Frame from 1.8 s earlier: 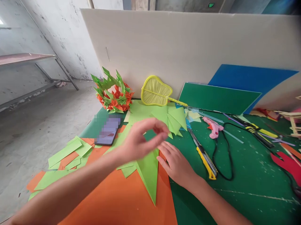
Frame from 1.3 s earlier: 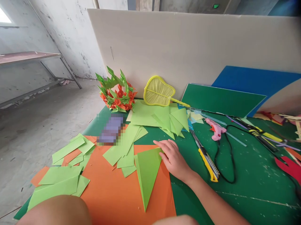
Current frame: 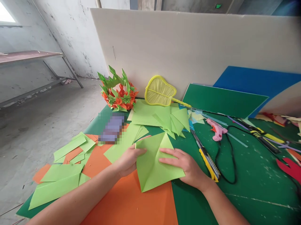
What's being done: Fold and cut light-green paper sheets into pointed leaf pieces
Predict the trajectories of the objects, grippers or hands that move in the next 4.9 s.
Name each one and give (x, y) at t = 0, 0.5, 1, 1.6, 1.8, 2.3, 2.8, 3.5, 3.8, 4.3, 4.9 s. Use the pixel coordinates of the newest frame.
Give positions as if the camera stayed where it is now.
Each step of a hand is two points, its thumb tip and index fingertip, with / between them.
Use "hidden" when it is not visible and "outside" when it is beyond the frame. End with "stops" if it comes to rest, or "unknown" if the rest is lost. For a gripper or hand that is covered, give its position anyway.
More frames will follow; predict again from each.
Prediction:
creased light-green square paper sheet: (155, 162) (153, 156) (157, 145) (161, 167) (160, 165) (156, 155) (158, 151) (163, 161) (163, 157) (163, 159) (154, 164)
left hand: (149, 149)/(150, 137) (146, 148)/(148, 138) (147, 150)/(148, 131) (146, 159)/(153, 141) (149, 155)/(154, 144) (150, 147)/(148, 139) (152, 150)/(151, 142) (158, 160)/(157, 153) (158, 158)/(157, 151) (157, 156)/(154, 153) (151, 155)/(154, 156)
right hand: (171, 166)/(159, 160) (172, 160)/(163, 159) (174, 152)/(173, 156) (176, 161)/(178, 165) (176, 158)/(179, 163) (171, 162)/(164, 146) (169, 160)/(163, 156) (171, 154)/(173, 146) (170, 158)/(163, 147) (165, 159)/(159, 152) (163, 162)/(154, 151)

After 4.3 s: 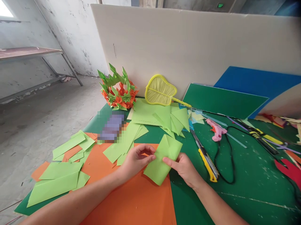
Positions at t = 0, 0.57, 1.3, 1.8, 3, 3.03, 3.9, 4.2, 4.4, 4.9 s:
creased light-green square paper sheet: (162, 159) (153, 163) (153, 164) (153, 164) (159, 159) (159, 159) (157, 159) (156, 161) (157, 160) (156, 162)
left hand: (157, 156)/(153, 153) (151, 154)/(153, 155) (149, 153)/(151, 158) (150, 156)/(156, 158) (156, 170)/(155, 160) (156, 171)/(155, 160) (146, 182)/(155, 193) (138, 189)/(146, 205) (147, 173)/(158, 179) (154, 164)/(157, 145)
right hand: (164, 159)/(159, 152) (162, 161)/(154, 151) (160, 164)/(152, 152) (160, 164)/(152, 152) (164, 185)/(153, 189) (164, 185)/(152, 189) (182, 153)/(173, 154) (181, 152)/(173, 154) (175, 150)/(170, 144) (169, 154)/(167, 139)

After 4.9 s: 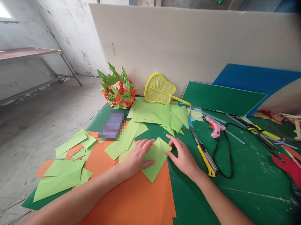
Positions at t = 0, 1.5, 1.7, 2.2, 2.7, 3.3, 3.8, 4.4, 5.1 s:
creased light-green square paper sheet: (156, 159) (162, 164) (162, 166) (161, 153) (163, 143) (163, 146) (162, 157) (162, 159) (163, 154)
left hand: (154, 161)/(156, 142) (162, 148)/(157, 142) (161, 148)/(163, 149) (156, 139)/(156, 136) (159, 144)/(159, 136) (158, 144)/(156, 144) (162, 149)/(160, 142) (161, 148)/(159, 148) (159, 144)/(157, 149)
right hand: (168, 150)/(166, 136) (169, 146)/(167, 148) (170, 146)/(167, 147) (170, 151)/(162, 145) (171, 150)/(164, 148) (169, 148)/(172, 145) (169, 149)/(168, 150) (168, 150)/(169, 153) (172, 147)/(172, 150)

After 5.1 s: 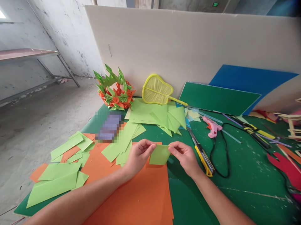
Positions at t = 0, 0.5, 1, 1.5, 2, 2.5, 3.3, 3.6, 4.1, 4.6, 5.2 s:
creased light-green square paper sheet: (160, 155) (158, 155) (161, 155) (160, 157) (157, 165) (145, 141) (159, 151) (165, 146) (168, 151) (165, 161) (169, 169)
left hand: (156, 145)/(154, 150) (155, 143)/(152, 148) (157, 147)/(154, 147) (157, 147)/(152, 150) (160, 152)/(157, 156) (144, 131)/(140, 136) (153, 143)/(154, 137) (156, 153)/(156, 139) (158, 157)/(166, 153) (159, 158)/(167, 154) (158, 165)/(175, 170)
right hand: (169, 148)/(169, 151) (169, 146)/(168, 152) (170, 146)/(169, 151) (168, 148)/(168, 155) (162, 153)/(167, 162) (163, 153)/(164, 159) (171, 146)/(165, 144) (176, 140)/(175, 147) (175, 144)/(179, 152) (171, 145)/(170, 153) (170, 146)/(172, 157)

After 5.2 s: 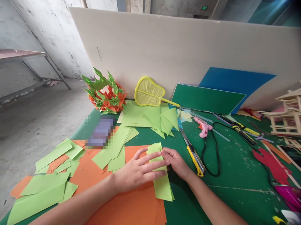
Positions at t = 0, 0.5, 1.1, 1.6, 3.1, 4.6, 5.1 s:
creased light-green square paper sheet: (160, 173) (150, 171) (154, 174) stops
left hand: (150, 170)/(167, 174) (152, 190)/(150, 176) (155, 177)/(152, 160) (155, 177)/(152, 155) (150, 178)/(151, 156) (149, 179)/(150, 162) (149, 180)/(151, 161)
right hand: (161, 150)/(165, 161) (161, 152)/(168, 160) (160, 156)/(155, 158) (155, 166)/(152, 165) (156, 169)/(151, 167) stops

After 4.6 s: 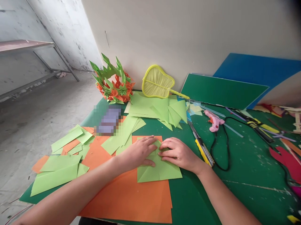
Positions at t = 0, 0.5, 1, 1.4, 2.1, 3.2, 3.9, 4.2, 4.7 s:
creased light-green square paper sheet: (158, 162) (158, 162) (158, 163) (158, 162) (158, 162) (161, 150) (158, 146) stops
left hand: (155, 167)/(157, 151) (155, 167)/(157, 151) (156, 168)/(158, 151) (155, 167)/(158, 151) (156, 167)/(158, 151) (150, 146)/(151, 148) (151, 155)/(154, 150) (148, 153)/(154, 150) (148, 157)/(154, 150)
right hand: (162, 158)/(159, 157) (161, 157)/(158, 156) (164, 151)/(160, 152) (165, 146)/(157, 139) (173, 148)/(165, 150) (162, 170)/(155, 150) (166, 165)/(163, 160) (165, 162)/(162, 159) (164, 159)/(167, 160)

